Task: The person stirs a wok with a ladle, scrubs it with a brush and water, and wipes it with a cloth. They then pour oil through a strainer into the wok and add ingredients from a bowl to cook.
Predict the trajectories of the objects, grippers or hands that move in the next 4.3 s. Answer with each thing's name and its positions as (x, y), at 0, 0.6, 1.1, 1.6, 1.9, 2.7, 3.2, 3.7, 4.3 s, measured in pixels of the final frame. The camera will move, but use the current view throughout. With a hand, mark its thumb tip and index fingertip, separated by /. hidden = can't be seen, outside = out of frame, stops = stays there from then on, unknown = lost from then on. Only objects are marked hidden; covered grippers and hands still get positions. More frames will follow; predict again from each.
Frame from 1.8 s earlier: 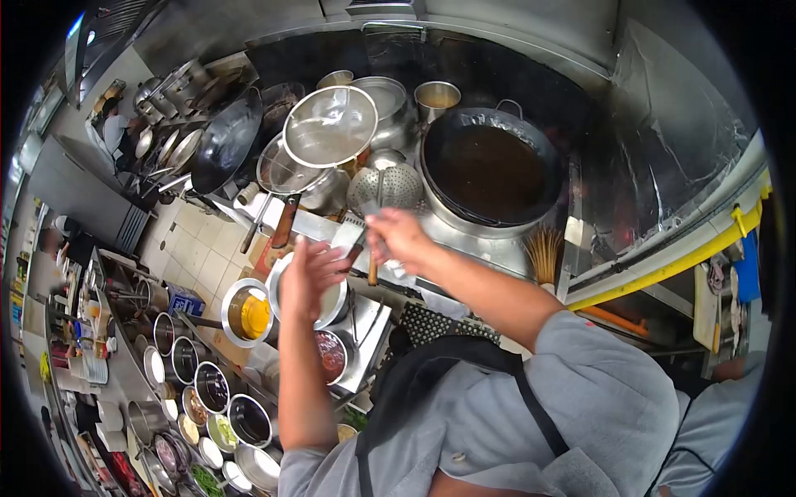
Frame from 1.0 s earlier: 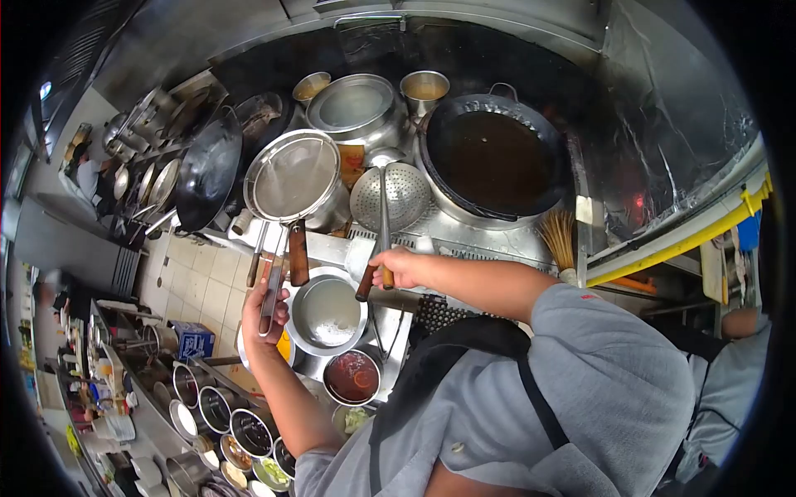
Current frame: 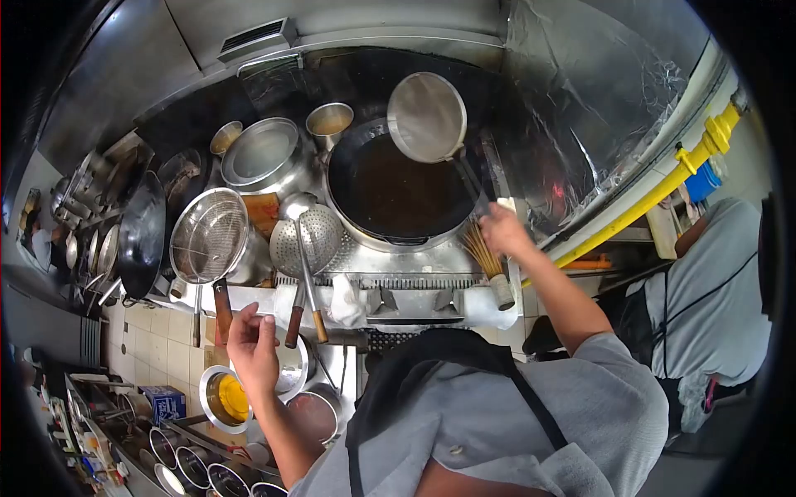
fine mesh strainer with metal handle: (427, 118) (390, 175) (432, 183) (450, 137) (397, 162) (466, 156) (407, 163) (412, 193) (446, 142)
left hand: (267, 318)/(258, 309) (278, 353)/(266, 343) (300, 337)/(289, 326) (295, 350)/(281, 337) (284, 365)/(270, 354) (291, 343)/(278, 329) (280, 365)/(267, 353) (285, 352)/(272, 340) (287, 349)/(273, 335)
right hand: (483, 221)/(481, 215) (469, 240)/(471, 242) (525, 258)/(521, 259) (499, 219)/(501, 214) (452, 226)/(453, 226) (537, 237)/(536, 241) (460, 227)/(462, 225) (502, 257)/(505, 262) (489, 219)/(488, 214)

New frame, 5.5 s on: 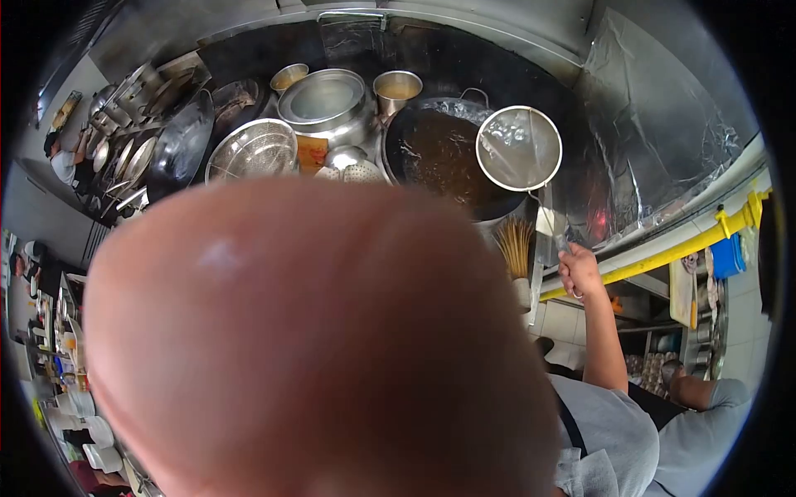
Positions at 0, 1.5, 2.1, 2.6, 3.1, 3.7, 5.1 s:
fine mesh strainer with metal handle: (519, 149) (445, 157) (503, 174) (517, 148) (569, 126) (251, 153) (251, 159)
left hand: outside/(389, 491) (308, 310)/(306, 332) (343, 267)/(340, 295) (339, 277)/(337, 303) (307, 299)/(307, 320) (255, 336)/(260, 351) outside
right hand: (561, 253)/(560, 252) (499, 241)/(495, 239) (540, 277)/(543, 281) (552, 251)/(550, 242) (568, 226)/(571, 219) (282, 230)/(286, 230) (429, 357)/(432, 352)

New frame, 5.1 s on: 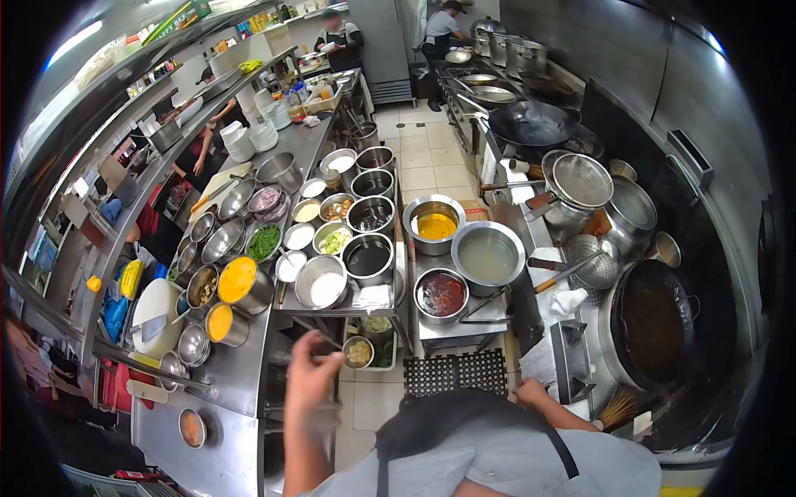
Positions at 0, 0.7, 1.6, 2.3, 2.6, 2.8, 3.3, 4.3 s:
left hand: (336, 358)/(314, 334) (119, 341)/(124, 350) (129, 348)/(128, 345) (124, 345)/(130, 347) stops
right hand: (515, 389)/(517, 390) (466, 345)/(465, 353) (478, 344)/(476, 348) (499, 419)/(504, 417) (505, 405)/(505, 396) (492, 383)/(494, 383) (506, 416)/(506, 419) (504, 409)/(505, 412)

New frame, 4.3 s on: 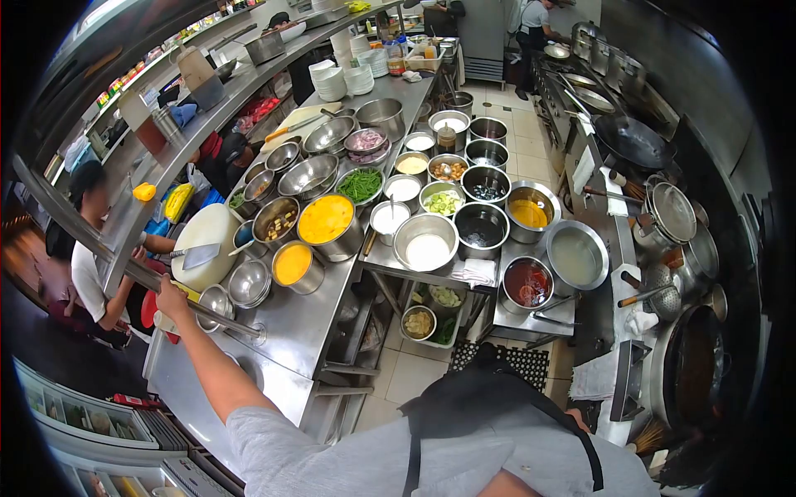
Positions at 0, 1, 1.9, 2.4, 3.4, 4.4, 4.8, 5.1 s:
left hand: (165, 272)/(172, 280) (166, 273)/(171, 279) outside/(571, 473) (417, 457)/(558, 451) (275, 367)/(396, 429) unknown

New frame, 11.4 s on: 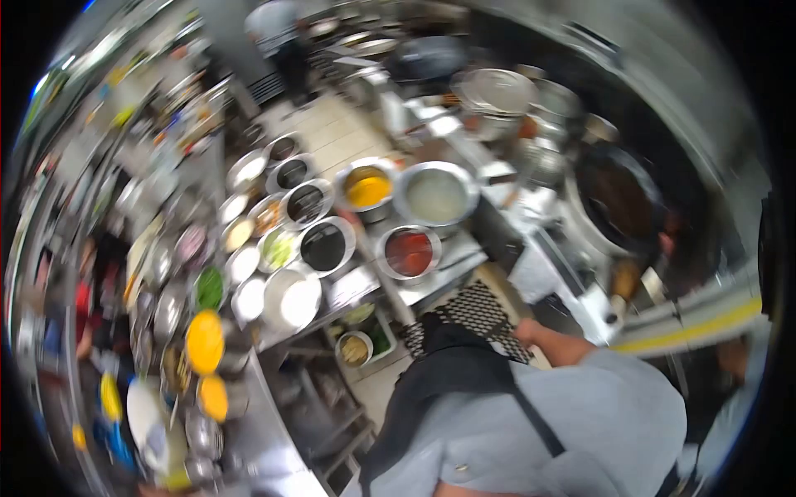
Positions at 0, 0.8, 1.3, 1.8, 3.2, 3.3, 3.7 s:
right hand: (523, 344)/(518, 338) (514, 333)/(519, 333) (510, 334)/(514, 335) (511, 332)/(514, 334) (523, 331)/(529, 327) (513, 327)/(520, 324) (487, 316)/(493, 313)

